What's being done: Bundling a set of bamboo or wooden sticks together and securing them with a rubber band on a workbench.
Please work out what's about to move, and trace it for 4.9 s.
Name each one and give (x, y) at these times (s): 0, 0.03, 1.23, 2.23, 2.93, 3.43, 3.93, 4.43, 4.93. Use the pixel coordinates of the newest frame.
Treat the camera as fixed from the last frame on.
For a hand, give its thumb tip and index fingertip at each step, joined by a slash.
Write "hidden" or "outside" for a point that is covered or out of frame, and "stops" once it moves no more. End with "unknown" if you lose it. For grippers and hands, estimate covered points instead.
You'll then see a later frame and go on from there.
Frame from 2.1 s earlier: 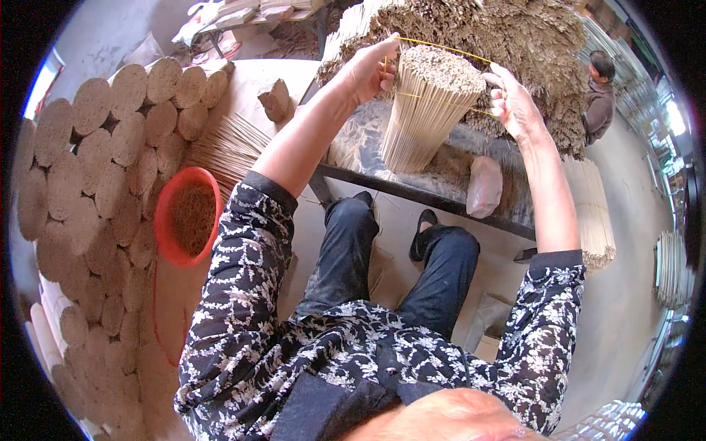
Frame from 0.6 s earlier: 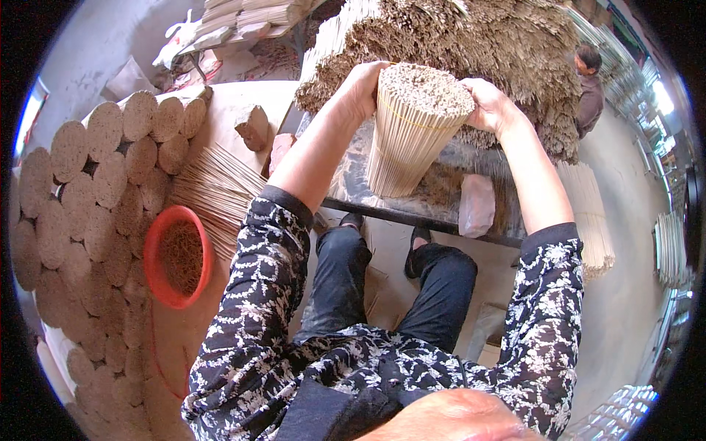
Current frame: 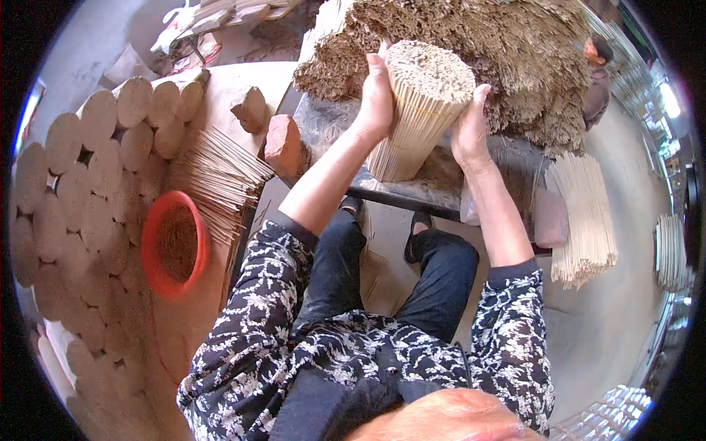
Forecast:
bundle of pale bamboo sticks: (419, 110) (412, 111) (424, 126) (428, 128) (396, 171) (395, 181) (399, 179) (398, 169) (403, 162)
yellow rubber band: (424, 98) (416, 96) (431, 117) (443, 97) (389, 193) (389, 199) (393, 218) (391, 216) (398, 204)
left hand: (360, 57)/(397, 53) (358, 59)/(394, 53) (369, 136)/(379, 138) (368, 135)/(381, 107) (383, 181)/(385, 188) (363, 190)/(388, 203) (366, 199)/(384, 201) (347, 130)/(360, 135) (370, 120)/(387, 120)
right hand: (488, 85)/(435, 66) (481, 84)/(428, 64) (448, 141)/(438, 131) (453, 142)/(448, 130) (417, 196)/(407, 196) (420, 205)/(404, 203) (421, 209)/(408, 200) (452, 164)/(442, 155) (448, 149)/(420, 142)

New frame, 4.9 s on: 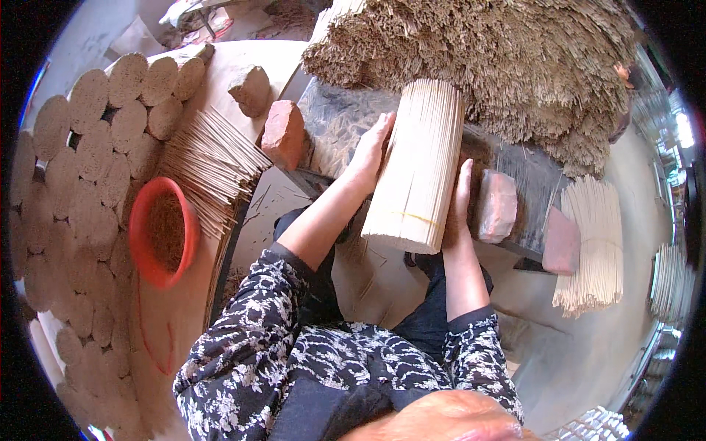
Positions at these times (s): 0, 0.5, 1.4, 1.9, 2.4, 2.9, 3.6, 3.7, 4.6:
left hand: (385, 115)/(405, 115) (377, 113)/(393, 112) (380, 111)/(395, 112) (371, 119)/(388, 118) (371, 118)/(377, 113) (367, 123)/(384, 124) (383, 120)/(402, 129) (377, 116)/(401, 128) (382, 91)/(382, 98)
right hand: (471, 161)/(439, 146) (465, 161)/(434, 151) (459, 155)/(429, 147) (461, 161)/(432, 152) (463, 158)/(448, 146) (465, 158)/(439, 148) (459, 156)/(429, 150) (466, 162)/(430, 152) (480, 165)/(458, 155)

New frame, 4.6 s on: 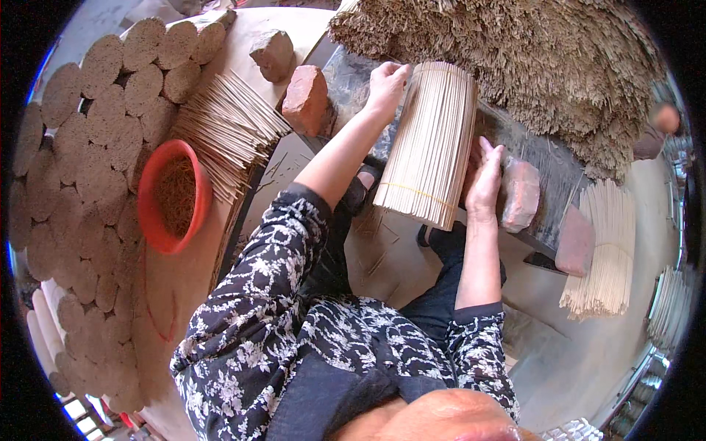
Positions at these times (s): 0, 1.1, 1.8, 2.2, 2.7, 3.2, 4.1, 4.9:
single thin bamboo stick: (399, 116) (409, 122) (210, 107) (223, 101) (249, 91) stops
left hand: (409, 67)/(409, 74) (423, 54)/(414, 64) (161, 76)/(157, 77) (208, 58)/(209, 57) (438, 75)/(435, 75) (406, 88)/(421, 105) (406, 79)/(419, 91) (438, 69)/(438, 57)
right hand: (504, 150)/(481, 138) (514, 144)/(487, 137) (498, 144)/(467, 136) (507, 150)/(479, 143) (508, 140)/(482, 135) (488, 137)/(476, 129) (495, 133)/(473, 128) (497, 136)/(476, 128)

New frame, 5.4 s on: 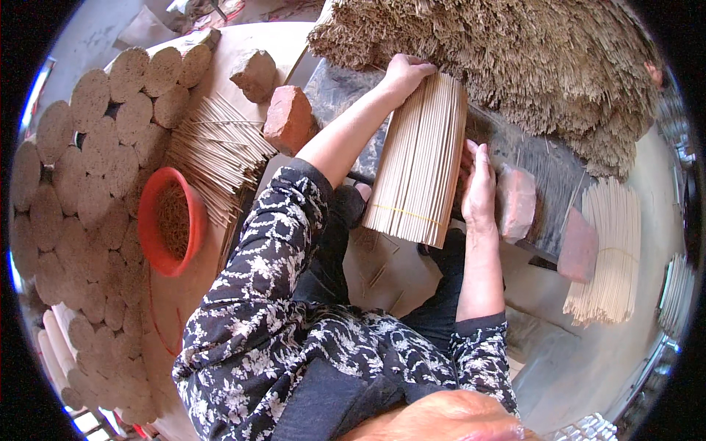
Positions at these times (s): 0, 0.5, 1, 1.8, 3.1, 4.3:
bundle of pale bamboo sticks: (419, 159) (425, 157) (422, 158) (421, 159) (405, 148) (417, 146)
yellow rubber band: (407, 213) (413, 210) (408, 209) (406, 212) (391, 199) (405, 192)
left hand: (433, 68)/(427, 71) (402, 83)/(400, 93) (422, 93)/(405, 96) (422, 83)/(410, 91) (370, 111)/(388, 124) (387, 114)/(410, 127)
right hand: (487, 149)/(465, 140) (486, 147)/(468, 138) (462, 142)/(466, 131) (470, 142)/(463, 136) (465, 145)/(444, 135) (473, 143)/(455, 132)

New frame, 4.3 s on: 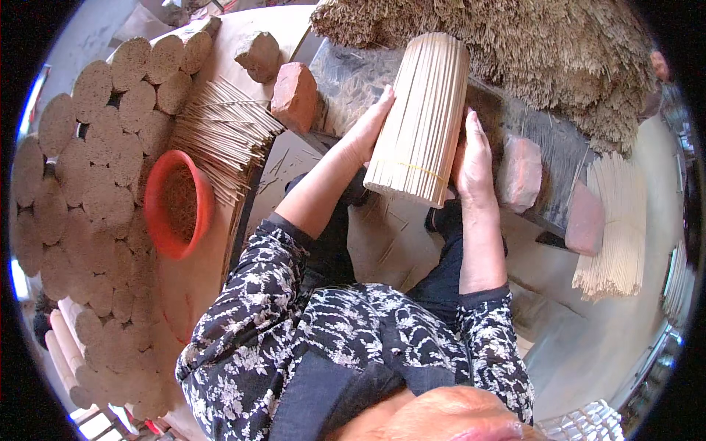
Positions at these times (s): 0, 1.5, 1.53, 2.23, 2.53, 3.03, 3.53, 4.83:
bundle of pale bamboo sticks: (420, 119) (429, 116) (428, 120) (428, 120) (435, 114) (467, 87) (475, 67) (576, 341)
yellow rubber band: (409, 166) (418, 171) (417, 174) (415, 171) (422, 167) (492, 36) (461, 59) (613, 316)
left hand: (389, 88)/(413, 101) (396, 96)/(417, 106) (395, 98)/(417, 107) (380, 87)/(392, 101) (410, 91)/(422, 106) (401, 81)/(419, 48) (393, 66)/(420, 55) (574, 323)/(582, 314)
right hand: (476, 116)/(458, 106) (478, 122)/(455, 116) (482, 123)/(457, 116) (482, 122)/(464, 125) (486, 111)/(456, 109) (515, 111)/(494, 87) (505, 99)/(497, 84) (585, 397)/(586, 358)

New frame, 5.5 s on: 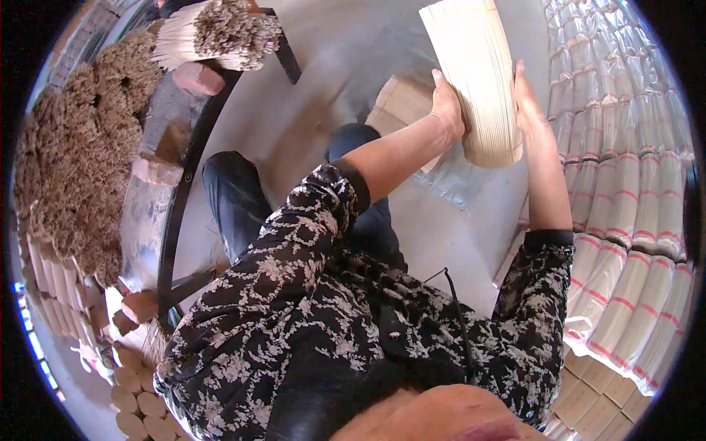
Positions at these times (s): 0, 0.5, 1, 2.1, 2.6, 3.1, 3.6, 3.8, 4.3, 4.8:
bundle of pale bamboo sticks: (477, 79) (457, 53) (442, 57) (416, 92) stops
yellow rubber band: (461, 11) (430, 15) (409, 29) (403, 32) hidden hidden hidden hidden hidden hidden
left hand: (437, 70)/(466, 79) (434, 54)/(455, 55) (421, 64)/(437, 64) (397, 47)/(416, 52) (357, 46)/(389, 50) (150, 190)/(156, 183) (158, 240)/(148, 245) (159, 235)/(156, 234) (157, 231)/(152, 235) (145, 185)/(142, 184)
right hand: (518, 62)/(489, 69) (485, 34)/(477, 52) (454, 38)/(455, 47) (456, 40)/(454, 45) (415, 64)/(400, 72) (382, 31)/(352, 61) (189, 38)/(215, 68) (194, 41)/(213, 73) (133, 159)/(165, 167) (117, 198)/(151, 186)

